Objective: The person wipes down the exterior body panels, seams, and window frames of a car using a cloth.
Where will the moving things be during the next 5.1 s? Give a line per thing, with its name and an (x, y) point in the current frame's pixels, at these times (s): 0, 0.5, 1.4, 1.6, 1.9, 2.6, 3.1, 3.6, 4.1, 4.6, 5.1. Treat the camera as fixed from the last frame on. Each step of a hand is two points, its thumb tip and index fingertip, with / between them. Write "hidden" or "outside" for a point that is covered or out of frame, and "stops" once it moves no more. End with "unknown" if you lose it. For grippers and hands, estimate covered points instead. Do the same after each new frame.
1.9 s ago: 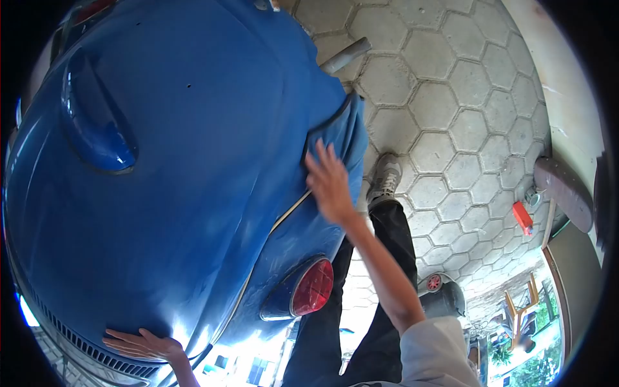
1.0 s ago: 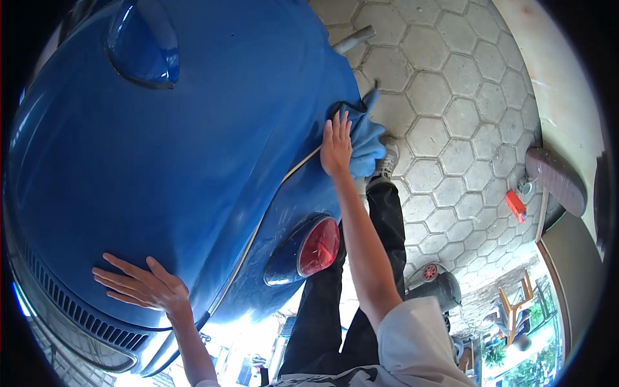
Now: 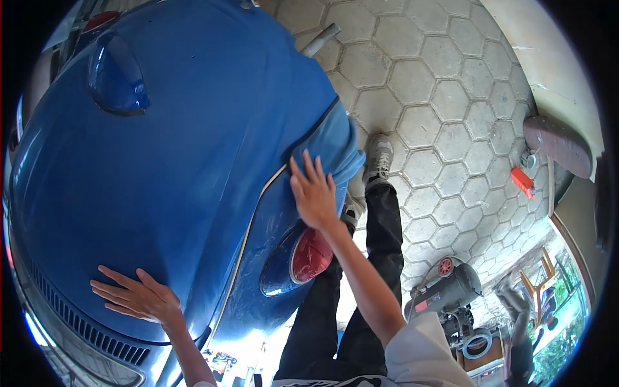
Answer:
blue microfiber cloth with dark trim: (331, 150) (336, 142) (299, 177) (260, 214) (265, 168) (273, 106) (255, 49) (280, 46) (321, 175) (271, 258) (306, 254)
right hand: (295, 178)/(293, 159) (296, 155)/(309, 139) (270, 236)/(257, 221) (225, 270)/(207, 257) (228, 143)/(228, 118) (247, 69)/(261, 52) (210, 37)/(221, 20) (245, 41)/(256, 27) (293, 157)/(303, 137) (250, 293)/(233, 276) (283, 263)/(285, 240)

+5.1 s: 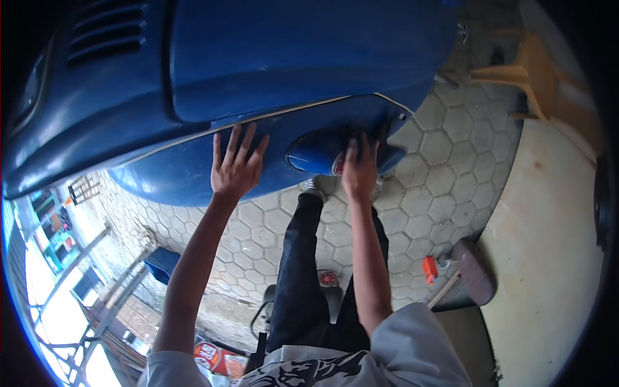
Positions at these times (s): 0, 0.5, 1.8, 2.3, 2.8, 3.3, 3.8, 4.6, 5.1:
blue microfiber cloth with dark trim: (369, 153) (329, 153) (339, 170) (348, 144) (337, 149) (327, 150) (338, 157) (310, 138) (326, 142)
left hand: (258, 155)/(266, 136) (260, 158)/(266, 137) (260, 158)/(264, 137) (261, 157)/(265, 137) (256, 157)/(255, 148) stops
right hand: (346, 142)/(359, 131) (306, 163)/(309, 137) (353, 141)/(363, 132) (323, 138)/(341, 121) (297, 124)/(321, 106) (291, 125)/(312, 107) (325, 124)/(348, 109) (280, 97)/(279, 82) (331, 83)/(348, 61)

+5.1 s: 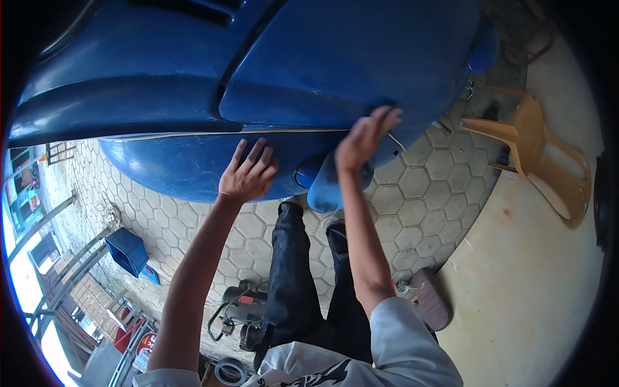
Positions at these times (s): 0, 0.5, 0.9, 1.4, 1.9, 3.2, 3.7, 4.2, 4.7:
blue microfiber cloth with dark trim: (343, 169) (352, 153) (334, 155) (314, 174) (256, 189) (164, 182) (164, 164) (158, 128) (249, 126)
left hand: (267, 172)/(272, 161) (268, 172)/(272, 161) (269, 173)/(272, 161) (267, 175)/(266, 162) (248, 158)/(233, 145) (122, 189)/(105, 179) (182, 119)/(163, 90) (96, 95)/(86, 84) (224, 79)/(228, 42)
right hand: (362, 118)/(382, 103) (301, 116)/(308, 96) (285, 126)/(270, 116) (292, 141)/(273, 135) (254, 139)/(224, 138) (340, 276)/(365, 261) (323, 259)/(343, 244) (323, 264)/(341, 257) (325, 264)/(341, 257)

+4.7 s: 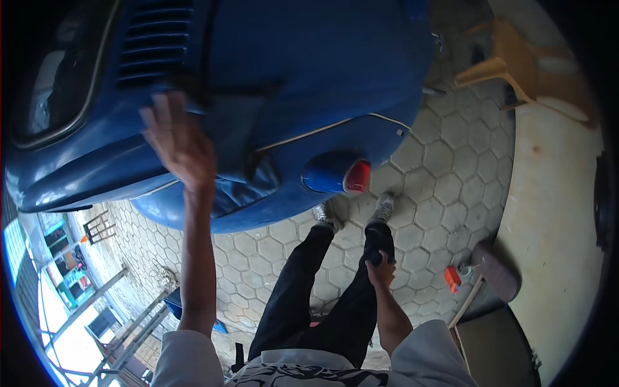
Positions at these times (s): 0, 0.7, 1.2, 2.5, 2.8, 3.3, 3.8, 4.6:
blue microfiber cloth with dark trim: (227, 145) (332, 144) (360, 143) (354, 188) (285, 214) (334, 199) (317, 211) (240, 217)
left hand: (197, 119)/(188, 94) (372, 159)/(377, 158) (366, 167)/(368, 161) (363, 183)/(375, 176) (304, 208)/(312, 195) (355, 186)/(367, 177) (335, 197)/(350, 187) (235, 218)/(211, 214)
right hand: (368, 264)/(382, 252) (377, 273)/(384, 265) (393, 270)/(400, 264) (403, 274)/(406, 266) (397, 271)/(401, 263) (387, 280)/(391, 274) (382, 281)/(387, 275) (388, 276)/(392, 269)

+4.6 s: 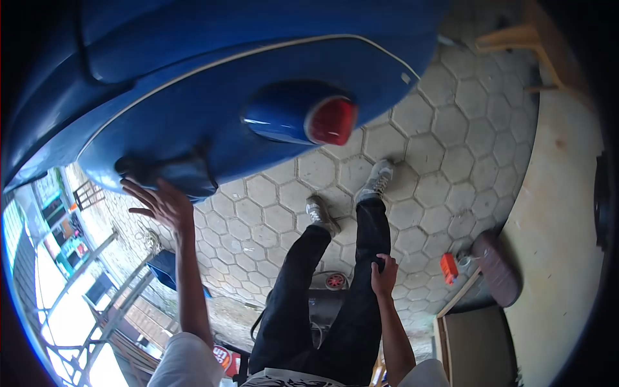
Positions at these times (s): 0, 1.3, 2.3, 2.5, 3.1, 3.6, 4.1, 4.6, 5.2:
blue microfiber cloth with dark trim: (172, 174) (261, 171) (120, 190) (150, 188) (320, 144) (292, 155) (290, 162) (167, 184) (127, 166)
left hand: (164, 176)/(136, 172) (236, 211)/(229, 188) (227, 234)/(231, 228) (223, 233)/(228, 227) (259, 261)/(264, 257) (294, 257)/(297, 253) (312, 265)/(316, 263) (302, 277)/(308, 275) (96, 190)/(92, 186)
right hand: (374, 264)/(380, 255) (275, 159)/(290, 146) (122, 183)/(106, 172) (145, 181)/(124, 157) (319, 148)/(300, 148) (293, 156)/(281, 157) (296, 162)/(284, 164) (157, 166)/(136, 166) (123, 160)/(109, 146)

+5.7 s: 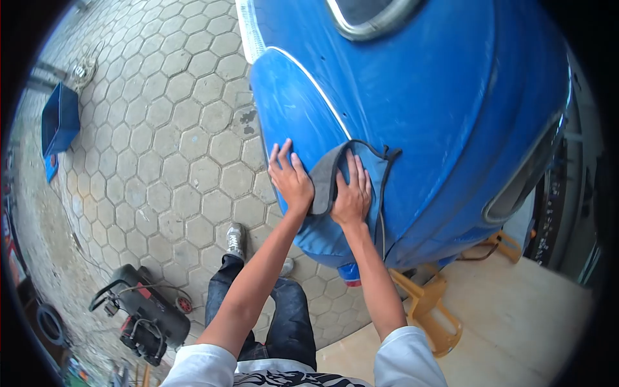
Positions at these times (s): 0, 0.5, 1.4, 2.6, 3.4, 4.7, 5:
blue microfiber cloth with dark trim: (343, 203) (317, 176) (308, 148) (268, 87) (258, 67) (258, 64) (277, 77)
left hand: (294, 155)/(286, 142) (295, 187)/(283, 175) (288, 155)/(267, 148) (256, 86)/(253, 94) (256, 74)/(252, 73) (264, 70)/(263, 73) (272, 76)/(276, 77)
right hand: (331, 187)/(336, 168) (303, 163)/(318, 133) (293, 139)/(304, 111) (249, 78)/(252, 74) (246, 64)/(246, 59) (251, 51)/(252, 45) (277, 81)/(284, 64)

